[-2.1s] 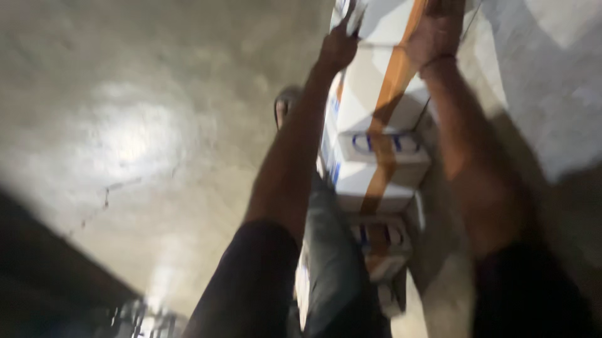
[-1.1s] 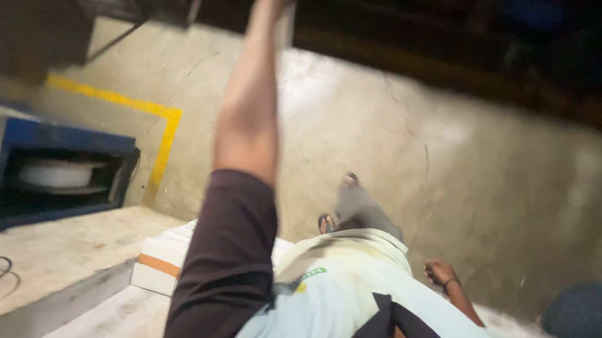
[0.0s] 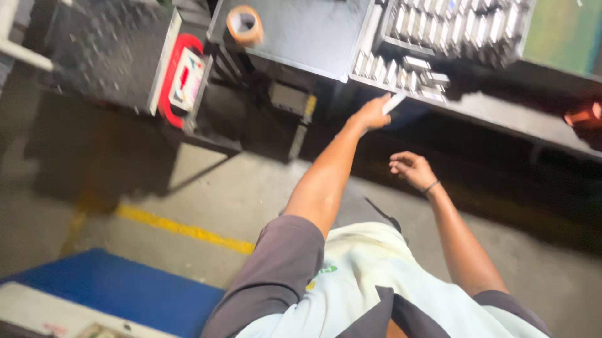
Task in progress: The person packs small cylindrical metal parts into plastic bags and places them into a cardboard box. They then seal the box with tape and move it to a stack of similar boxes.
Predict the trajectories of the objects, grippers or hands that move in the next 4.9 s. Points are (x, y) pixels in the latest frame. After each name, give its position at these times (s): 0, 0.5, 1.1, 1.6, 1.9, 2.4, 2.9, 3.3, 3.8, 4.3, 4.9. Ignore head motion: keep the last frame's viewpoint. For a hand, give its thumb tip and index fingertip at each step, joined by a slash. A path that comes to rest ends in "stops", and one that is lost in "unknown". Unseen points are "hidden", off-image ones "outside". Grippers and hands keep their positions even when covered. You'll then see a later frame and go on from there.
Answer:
bundle of white plastic bags: (392, 103) (244, 131) (260, 55) (293, 64) (282, 40) (291, 90) (306, 68) (337, 67) (312, 61) (303, 67) (306, 69)
cardboard box with dividers: hidden outside outside outside outside (346, 55) (338, 39) stops
clear plastic bag: hidden hidden hidden hidden hidden hidden hidden (367, 82) (333, 52) (327, 59) (332, 59)
left hand: (400, 114)/(400, 81) (260, 126)/(258, 120) (265, 58)/(264, 48) (300, 67)/(301, 51) (305, 48)/(293, 13) (311, 99)/(297, 65) (315, 49)/(322, 51) (356, 65)/(356, 66) (326, 62)/(314, 67) (320, 68)/(311, 73) (321, 70)/(312, 75)
right hand: (388, 153)/(384, 149) outside outside outside (350, 40)/(384, 25) (354, 95)/(384, 87) (350, 75)/(376, 58) (376, 64)/(376, 68) (358, 105)/(362, 100) (388, 107)/(392, 96) (415, 115)/(408, 104)

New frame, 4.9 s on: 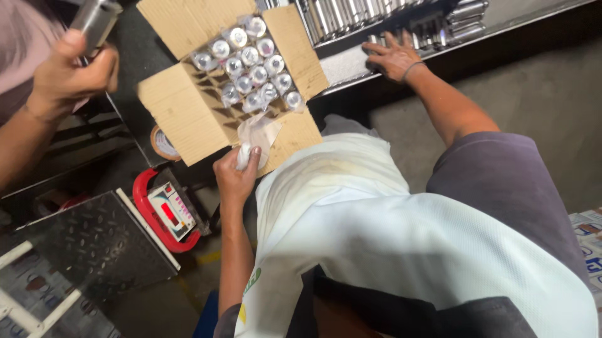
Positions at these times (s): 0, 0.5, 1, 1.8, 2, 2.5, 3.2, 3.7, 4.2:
bundle of white plastic bags: (244, 157) (265, 120) (267, 104) (247, 140) (241, 140) (281, 115) (289, 103) (241, 157) (249, 132)
clear plastic bag: (260, 131) (297, 125) (285, 94) (251, 118) (250, 119) (250, 119) (250, 119) hidden hidden
clear plastic bag: hidden hidden hidden hidden hidden (303, 128) (282, 87) (249, 124) hidden
metal cylinder: hidden hidden hidden hidden hidden hidden (293, 90) (249, 124) hidden
left hand: (259, 147)/(253, 154) (297, 119)/(291, 123) (276, 95)/(271, 95) (252, 125)/(234, 110) (242, 122)/(239, 110) (292, 102)/(284, 95) (287, 97)/(287, 90) (230, 142)/(237, 137) (240, 116)/(246, 105)
right hand: (375, 68)/(360, 58) (298, 125)/(291, 96) unknown

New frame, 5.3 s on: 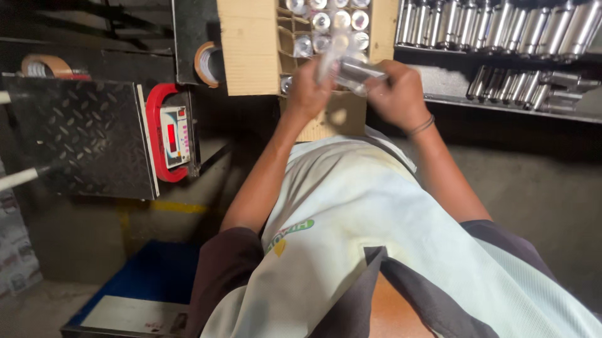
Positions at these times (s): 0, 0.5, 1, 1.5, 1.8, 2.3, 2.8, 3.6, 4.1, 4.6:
bundle of white plastic bags: (326, 64) (273, 113) (293, 98) (345, 88) (328, 70) (335, 61) (300, 86) (273, 114) (329, 72) (332, 63)
clear plastic bag: (346, 69) (286, 72) (288, 71) (289, 69) (289, 69) (289, 69) (289, 69) hidden hidden hidden
metal cylinder: (361, 72) (286, 72) (288, 71) (289, 69) (289, 69) (289, 69) (289, 69) hidden hidden hidden
clear plastic bag: hidden hidden hidden (359, 112) (349, 82) (358, 71) (317, 91) (290, 53) hidden hidden
metal cylinder: hidden hidden hidden hidden hidden (414, 51) (323, 88) (290, 53) hidden hidden
clear plastic bag: hidden hidden hidden hidden hidden hidden hidden hidden (346, 82) (352, 66)
left hand: (342, 68)/(342, 63) (275, 87)/(278, 87) (296, 73)/(302, 65) (367, 78)/(359, 75) (338, 69)/(329, 71) (348, 60)/(341, 59) (309, 78)/(309, 72) (278, 94)/(281, 88) (341, 80)/(335, 71) (343, 66)/(338, 68)
right hand: (379, 71)/(378, 69) (286, 78)/(279, 54) (350, 35)/(356, 23) (373, 90)/(381, 61) (443, 25)/(459, 24) (424, 49)/(414, 57) (318, 87)/(310, 78) (278, 62)/(277, 43) (363, 89)/(369, 68) (463, 38)/(452, 51)

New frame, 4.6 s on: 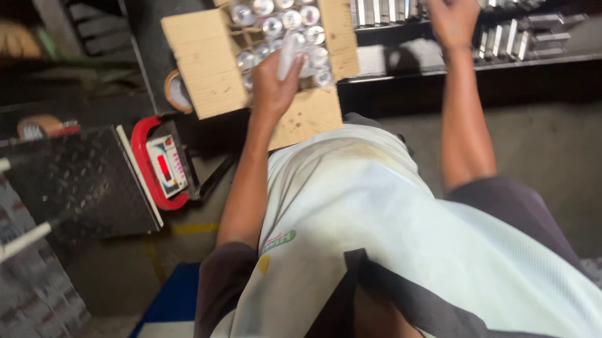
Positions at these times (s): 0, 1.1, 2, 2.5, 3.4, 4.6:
bundle of white plastic bags: (287, 58) (280, 90) (307, 58) (273, 91) (273, 89) (336, 80)
clear plastic bag: hidden hidden (332, 58) (340, 90) hidden hidden
metal cylinder: hidden hidden (382, 23) (348, 89) hidden hidden
left hand: (298, 59)/(295, 62) (284, 75)/(285, 65) (316, 61)/(308, 55) (282, 68)/(288, 76) (276, 61)/(286, 55) (322, 68)/(323, 58)
right hand: outside/(413, 16) (298, 83)/(303, 71) (397, 20)/(383, 34) (352, 93)/(348, 78) (305, 79)/(313, 67) (334, 72)/(335, 51)

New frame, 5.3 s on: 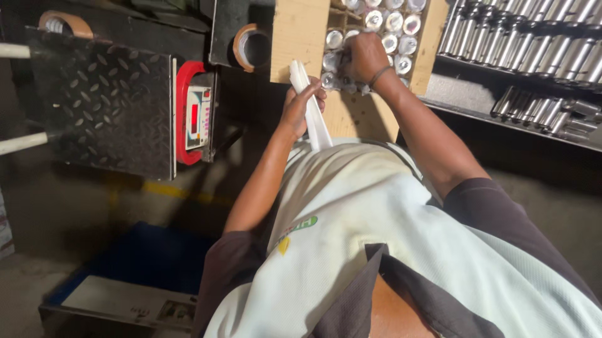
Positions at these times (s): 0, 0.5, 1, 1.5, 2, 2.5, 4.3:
bundle of white plastic bags: (309, 105) (354, 78) (369, 61) (391, 66) (329, 87) (305, 99) (379, 60)
clear plastic bag: hidden (397, 94) (392, 54) (418, 73) (364, 90) hidden hidden
left hand: (316, 83)/(319, 82) (383, 74)/(379, 72) (385, 61)/(375, 64) (400, 70)/(394, 60) (340, 60)/(343, 73) (309, 69)/(309, 78) (395, 62)/(384, 64)
right hand: (345, 66)/(351, 55) (413, 76)/(419, 76) unknown

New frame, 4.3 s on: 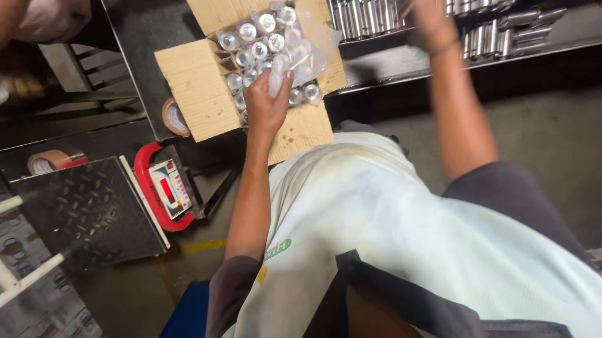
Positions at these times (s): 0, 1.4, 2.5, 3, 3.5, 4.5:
bundle of white plastic bags: (277, 77) (226, 126) (268, 96) (234, 151) (236, 162) (270, 136)
clear plastic bag: hidden hidden (284, 75) (221, 63) hidden hidden
metal cylinder: hidden hidden (303, 92) (234, 60) hidden hidden
left hand: (289, 73)/(284, 77) (227, 116)/(229, 101) (283, 88)/(280, 80) (222, 126)/(230, 133) (224, 139)/(231, 146) (275, 138)/(270, 136)

